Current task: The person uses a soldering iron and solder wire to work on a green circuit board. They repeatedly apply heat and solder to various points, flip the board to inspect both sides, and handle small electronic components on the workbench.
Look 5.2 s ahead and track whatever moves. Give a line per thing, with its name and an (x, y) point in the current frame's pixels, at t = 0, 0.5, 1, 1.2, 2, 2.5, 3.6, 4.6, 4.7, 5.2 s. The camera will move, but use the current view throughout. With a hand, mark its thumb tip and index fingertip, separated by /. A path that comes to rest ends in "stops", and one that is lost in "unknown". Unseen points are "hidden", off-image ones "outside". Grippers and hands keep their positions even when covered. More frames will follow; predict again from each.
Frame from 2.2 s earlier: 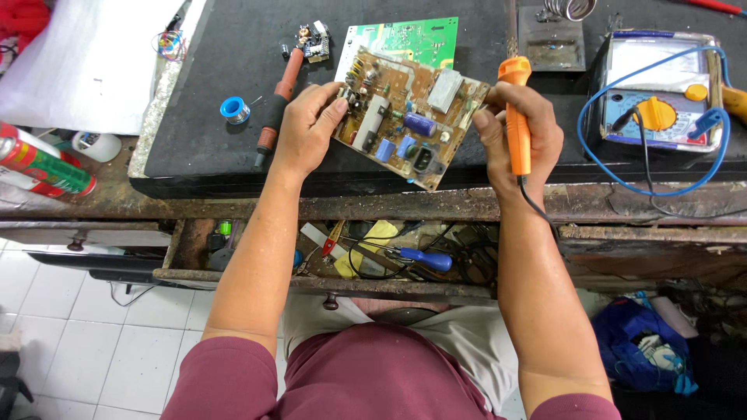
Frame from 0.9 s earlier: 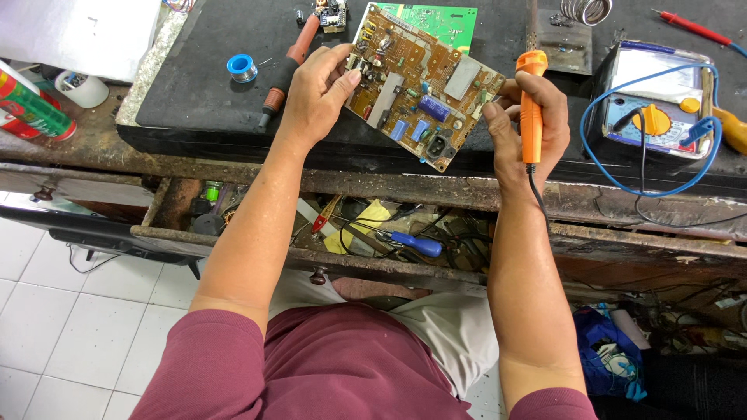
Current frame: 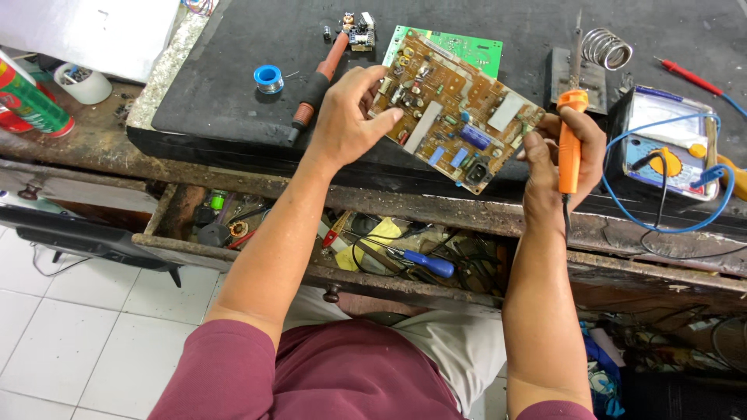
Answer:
brown circuit board with green underside: (453, 112) (448, 110) (454, 110) (454, 110) (460, 110) (469, 115) (475, 105) (468, 100) stops
orange-handled soldering iron: (572, 119) (567, 119) (575, 119) (575, 120) (581, 122) (595, 119) (612, 111) (573, 102) stops
left hand: (399, 111)/(387, 71) (403, 105)/(382, 73) (405, 107)/(386, 78) (404, 101)/(388, 81) (398, 89)/(383, 85) (400, 87)/(384, 94) (399, 97)/(390, 84) (427, 92)/(417, 29) (441, 109)/(454, 57) (452, 138)/(478, 93)
right hand: (530, 138)/(568, 116) (526, 137)/(568, 120) (533, 138)/(574, 121) (532, 139)/(574, 122) (537, 138)/(582, 124) (550, 137)/(601, 123) (559, 129)/(612, 115) (521, 129)/(567, 101) stops

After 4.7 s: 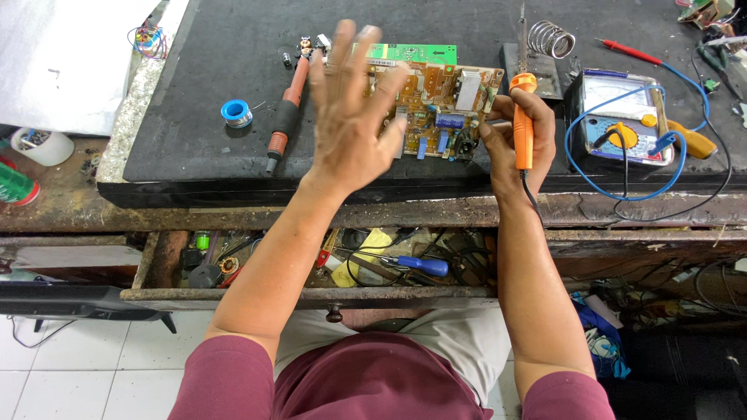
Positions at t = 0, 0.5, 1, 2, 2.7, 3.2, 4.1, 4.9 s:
brown circuit board with green underside: (427, 108) (429, 108) (427, 108) (424, 107) (423, 110) (427, 111) (416, 100) (447, 125)
orange-handled soldering iron: (523, 96) (521, 97) (520, 97) (518, 98) (550, 73) (530, 70) (530, 75) (503, 91)
left hand: (404, 120)/(407, 71) (420, 146)/(435, 100) (405, 145)/(414, 106) (427, 152)/(415, 100) (433, 154)/(419, 106) (429, 156)/(419, 116) (388, 117)/(378, 70) (408, 121)/(446, 115)
right hand: (481, 127)/(518, 95) (481, 127)/(515, 97) (479, 126)/(514, 98) (482, 127)/(510, 99) (500, 111)/(541, 74) (477, 113)/(518, 72) (485, 113)/(518, 78) (470, 130)/(493, 95)

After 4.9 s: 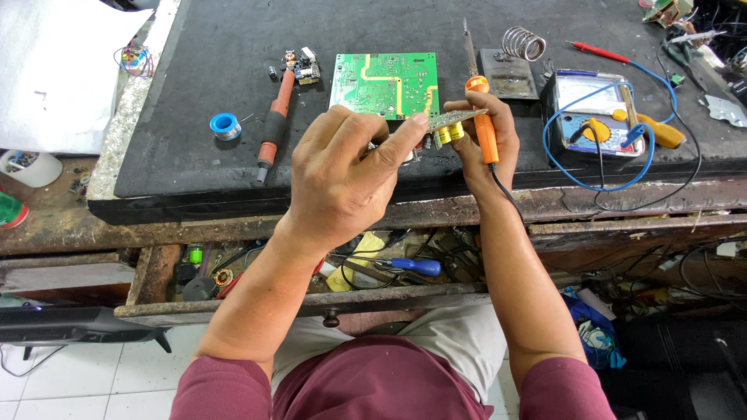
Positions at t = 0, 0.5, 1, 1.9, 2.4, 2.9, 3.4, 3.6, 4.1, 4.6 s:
brown circuit board with green underside: (427, 128) (418, 134) (416, 134) (399, 106) (397, 103) (379, 92) (383, 106) stops
orange-handled soldering iron: (479, 94) (495, 94) (495, 95) (542, 84) (537, 87) (490, 101) (509, 134) (512, 168) (491, 179) (489, 180)
left hand: (389, 126)/(423, 118) (374, 130)/(403, 116) (370, 135)/(400, 115) (354, 124)/(322, 83) (339, 128)/(315, 85) (324, 126)/(311, 94) (324, 129)/(323, 100) stops
right hand: (450, 133)/(470, 99) (456, 130)/(488, 96) (456, 131)/(488, 96) (488, 120)/(537, 83) (497, 115)/(533, 85) (455, 134)/(480, 101) (512, 158)/(514, 127) (521, 178)/(520, 166) (495, 188)/(502, 177) (494, 188)/(498, 178)

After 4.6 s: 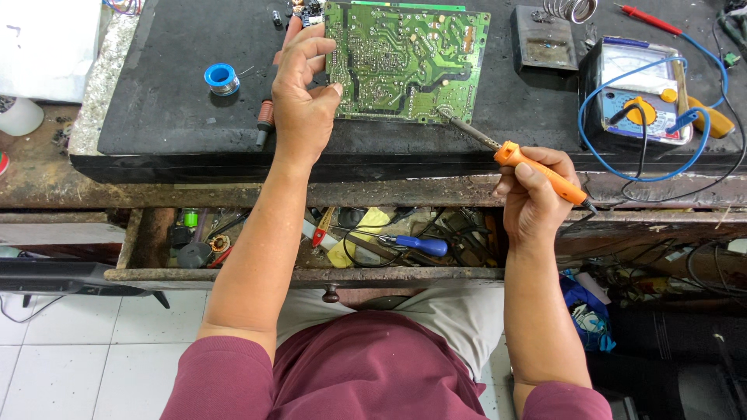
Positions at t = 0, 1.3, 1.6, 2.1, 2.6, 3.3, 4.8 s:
left hand: (336, 87)/(332, 47) (330, 87)/(339, 59) (333, 84)/(340, 58) (333, 83)/(343, 60) (335, 82)/(342, 59) (333, 85)/(341, 66) (333, 84)/(344, 68)

